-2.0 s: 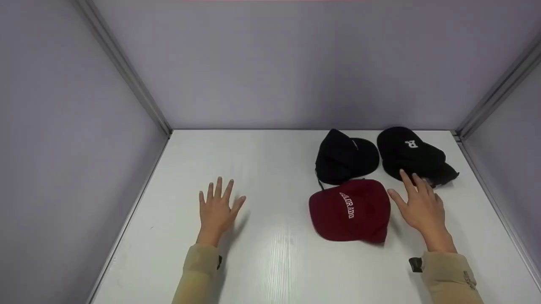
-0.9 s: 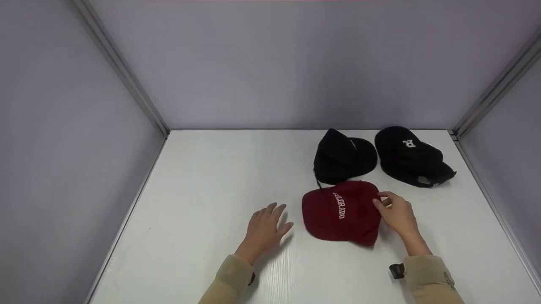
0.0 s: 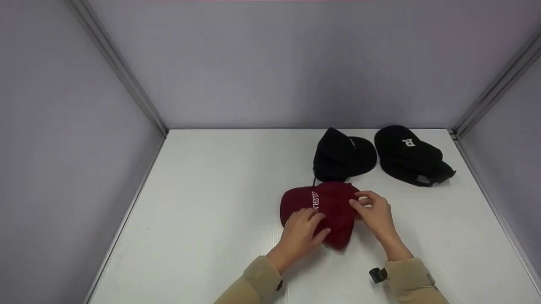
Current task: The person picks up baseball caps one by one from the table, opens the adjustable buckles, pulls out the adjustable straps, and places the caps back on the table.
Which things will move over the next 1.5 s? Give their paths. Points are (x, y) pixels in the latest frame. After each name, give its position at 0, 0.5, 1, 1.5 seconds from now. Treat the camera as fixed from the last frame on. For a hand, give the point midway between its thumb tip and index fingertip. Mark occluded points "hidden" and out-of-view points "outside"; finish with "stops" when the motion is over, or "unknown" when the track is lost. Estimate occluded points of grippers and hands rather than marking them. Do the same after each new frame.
left hand: (326, 222) (331, 221) (324, 215) (304, 193)

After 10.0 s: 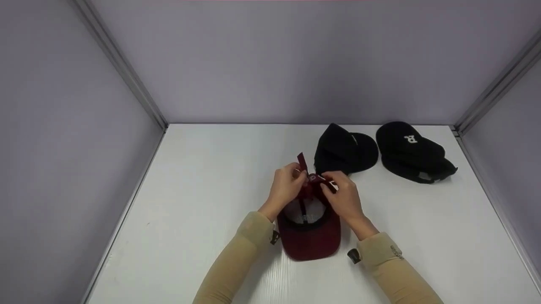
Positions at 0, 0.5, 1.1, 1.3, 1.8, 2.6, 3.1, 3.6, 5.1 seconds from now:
left hand: (305, 172) (307, 172) (308, 177) (308, 184) (307, 185) (304, 182) (303, 180) (299, 180) (290, 184)

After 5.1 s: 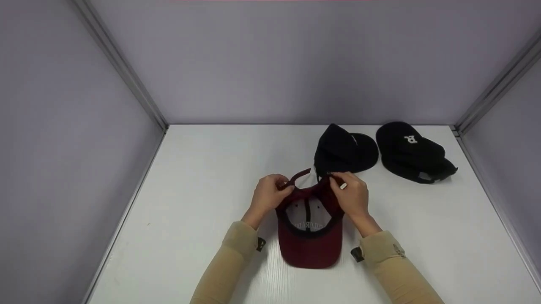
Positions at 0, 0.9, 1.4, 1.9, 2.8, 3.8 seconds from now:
red baseball cap with white lettering: (310, 222) (309, 218) (308, 217) (308, 217) (303, 203) (297, 156)
left hand: (290, 185) (280, 175) (279, 175) (278, 173) (271, 163) (262, 144)
right hand: (330, 176) (333, 184) (338, 205) (337, 214) (334, 199) (327, 161)

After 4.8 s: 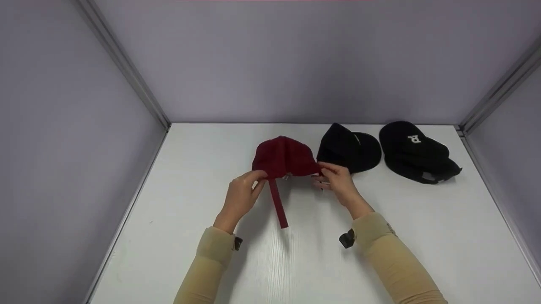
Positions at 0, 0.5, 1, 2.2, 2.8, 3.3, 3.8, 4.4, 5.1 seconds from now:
red baseball cap with white lettering: (285, 159) (283, 168) (278, 166) (281, 170) (279, 169) (272, 167) (259, 163) (244, 157) (235, 155)
left hand: (265, 179) (263, 189) (253, 189) (270, 174) (281, 171) (271, 173) (255, 167) (238, 161) (239, 157)
right hand: (319, 166) (316, 173) (308, 176) (299, 177) (297, 176) (289, 175) (274, 175) (269, 180) (283, 181)

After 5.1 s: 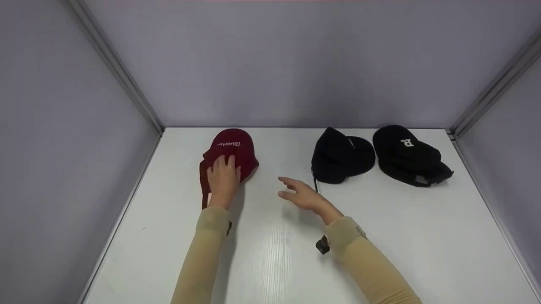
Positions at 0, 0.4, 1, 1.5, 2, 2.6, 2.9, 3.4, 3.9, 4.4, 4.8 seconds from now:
black baseball cap with small logo: (341, 155) (341, 155) (341, 155) (341, 155) (341, 155) (342, 156) (342, 156) (342, 161) (332, 177) (325, 190) (323, 192)
left hand: (234, 161) (249, 168) (273, 181) (287, 182) (300, 181) (308, 183) (311, 184) (313, 181) (309, 174) (301, 178) (301, 186)
right hand: (278, 186) (299, 184) (330, 179) (349, 172) (352, 169) (345, 174) (345, 175) (350, 177) (347, 190) (346, 201) (346, 202)

